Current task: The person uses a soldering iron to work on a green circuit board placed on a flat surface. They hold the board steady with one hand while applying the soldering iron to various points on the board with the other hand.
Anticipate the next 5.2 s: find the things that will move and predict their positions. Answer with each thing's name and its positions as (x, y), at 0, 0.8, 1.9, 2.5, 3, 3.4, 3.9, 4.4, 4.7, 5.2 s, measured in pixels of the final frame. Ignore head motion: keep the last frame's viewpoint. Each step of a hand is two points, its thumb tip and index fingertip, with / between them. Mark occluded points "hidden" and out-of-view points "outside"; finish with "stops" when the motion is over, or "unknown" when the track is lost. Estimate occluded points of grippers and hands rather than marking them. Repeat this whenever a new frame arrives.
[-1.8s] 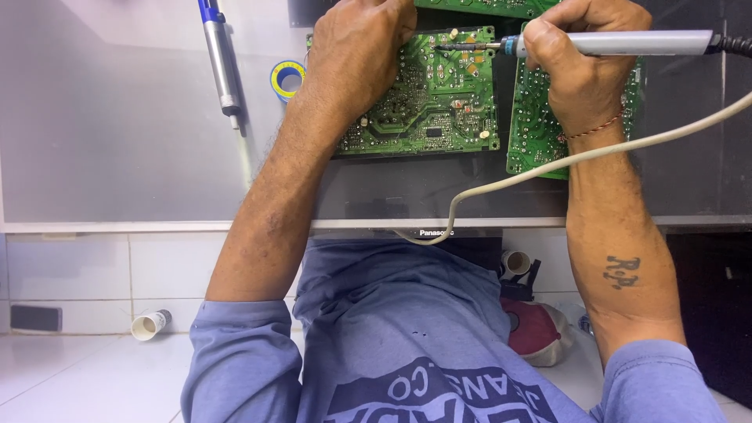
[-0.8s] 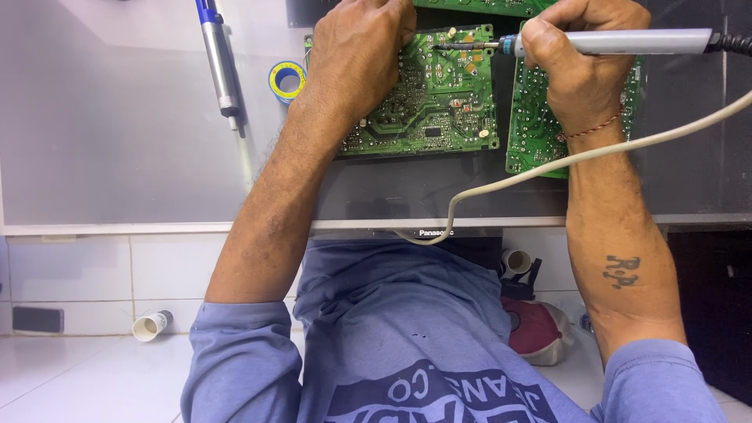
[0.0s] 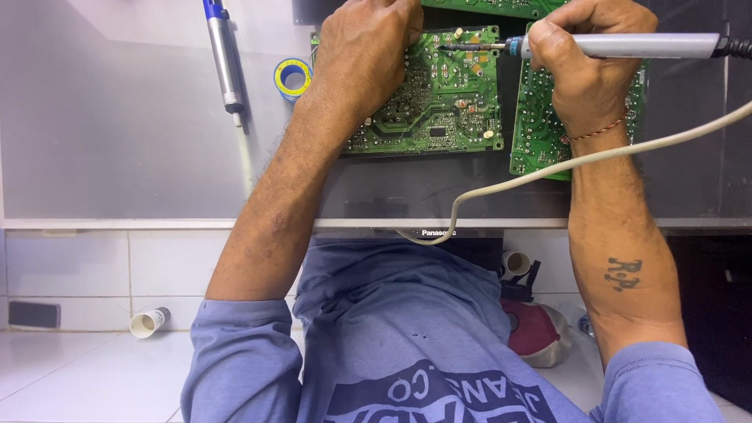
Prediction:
left hand: (376, 43)/(403, 34) (376, 49)/(406, 29) (378, 31)/(399, 24) (383, 31)/(397, 34) (379, 35)/(402, 31) (378, 28)/(395, 34) (394, 24)/(394, 39) (387, 33)/(388, 47) (393, 28)/(388, 48) (395, 33)/(397, 46)

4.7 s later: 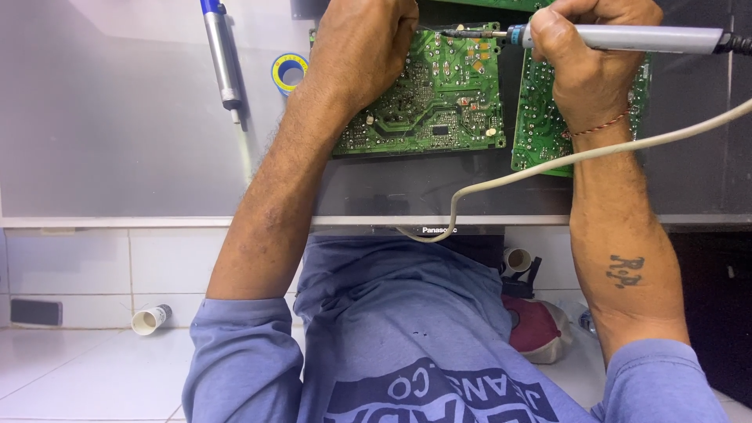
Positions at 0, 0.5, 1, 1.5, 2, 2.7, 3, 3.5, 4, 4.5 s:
left hand: (393, 22)/(388, 42) (395, 28)/(397, 40) (395, 26)/(403, 37) (395, 27)/(405, 33) (396, 28)/(405, 32) (392, 27)/(401, 34) stops

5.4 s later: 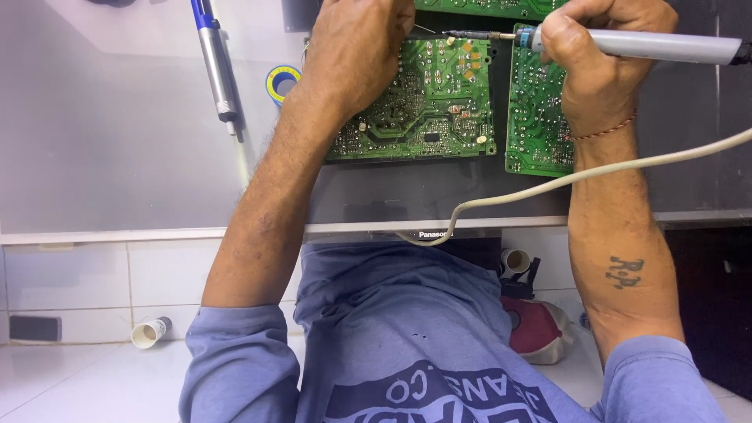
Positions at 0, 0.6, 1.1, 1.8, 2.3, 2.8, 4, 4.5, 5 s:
grey soldering iron: (615, 42) (620, 52) (611, 66) (572, 74) (567, 76) (562, 74) stops
green circuit board with orange pads: (404, 100) (408, 110) (408, 119) stops
thin solder wire: (424, 28) (410, 23) (416, 33) (402, 45) (403, 52) stops
left hand: (369, 38)/(394, 40) (375, 15)/(378, 29) (378, 33)/(378, 43) (369, 43)/(361, 52) (366, 54)/(359, 58) (366, 55)/(359, 59) stops
right hand: (549, 21)/(542, 35) (553, 26)/(544, 43) (554, 35)/(553, 39) (515, 50)/(519, 52) (507, 50)/(511, 56) (501, 46)/(509, 53) stops

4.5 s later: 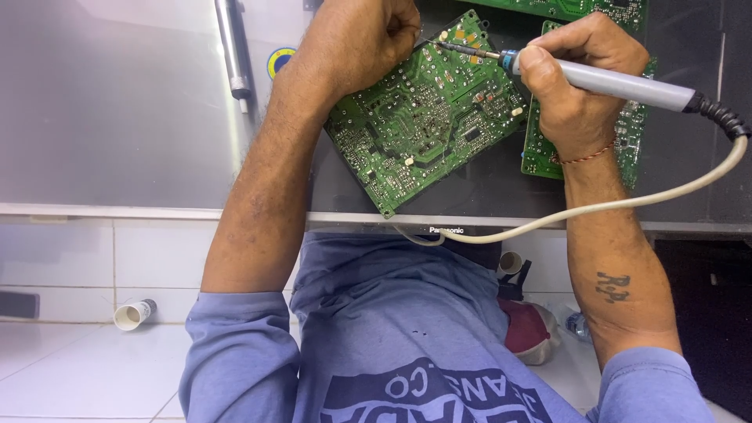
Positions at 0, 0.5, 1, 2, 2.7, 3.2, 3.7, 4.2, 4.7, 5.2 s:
grey soldering iron: (587, 78) (587, 78) (586, 77) (601, 77) (608, 77) (604, 76) stops
thin solder wire: (424, 43) (424, 43) (424, 43) (429, 28) (429, 49) stops
left hand: (386, 47)/(381, 49) (387, 48)/(380, 46) (388, 49)/(379, 46) (396, 23)/(396, 30) (390, 51)/(395, 54) (391, 54)/(396, 58) stops
right hand: (528, 45)/(534, 51) (527, 46)/(533, 50) (528, 45)/(532, 52) (546, 47)/(548, 50) (550, 46)/(548, 56) (543, 50)/(542, 56) stops

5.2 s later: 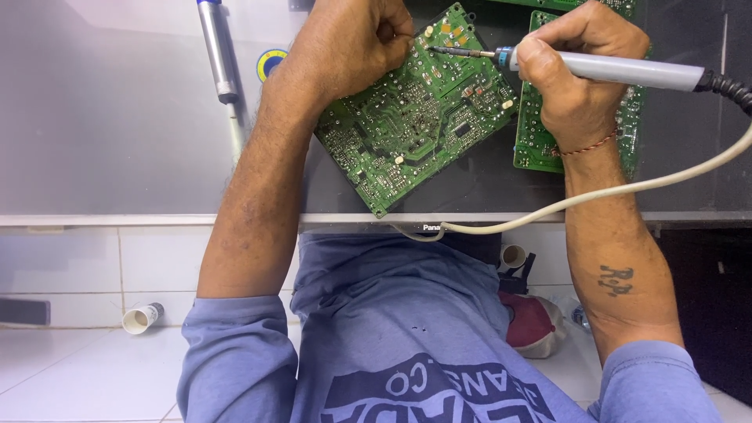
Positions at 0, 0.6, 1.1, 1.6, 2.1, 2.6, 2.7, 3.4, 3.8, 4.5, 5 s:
thin solder wire: (418, 43) (419, 43) (418, 43) (418, 44) (417, 43) (419, 44) (418, 44) (418, 43) (410, 47) (396, 42) (416, 51)
left hand: (384, 52)/(384, 60) (386, 50)/(392, 58) (386, 52)/(388, 59) (385, 53)/(383, 60) (385, 51)/(378, 59) (386, 52)/(380, 58) (384, 52)/(377, 58) (386, 52)/(383, 62) (380, 50)/(395, 55) (377, 40)/(387, 39) (392, 52)/(407, 53)

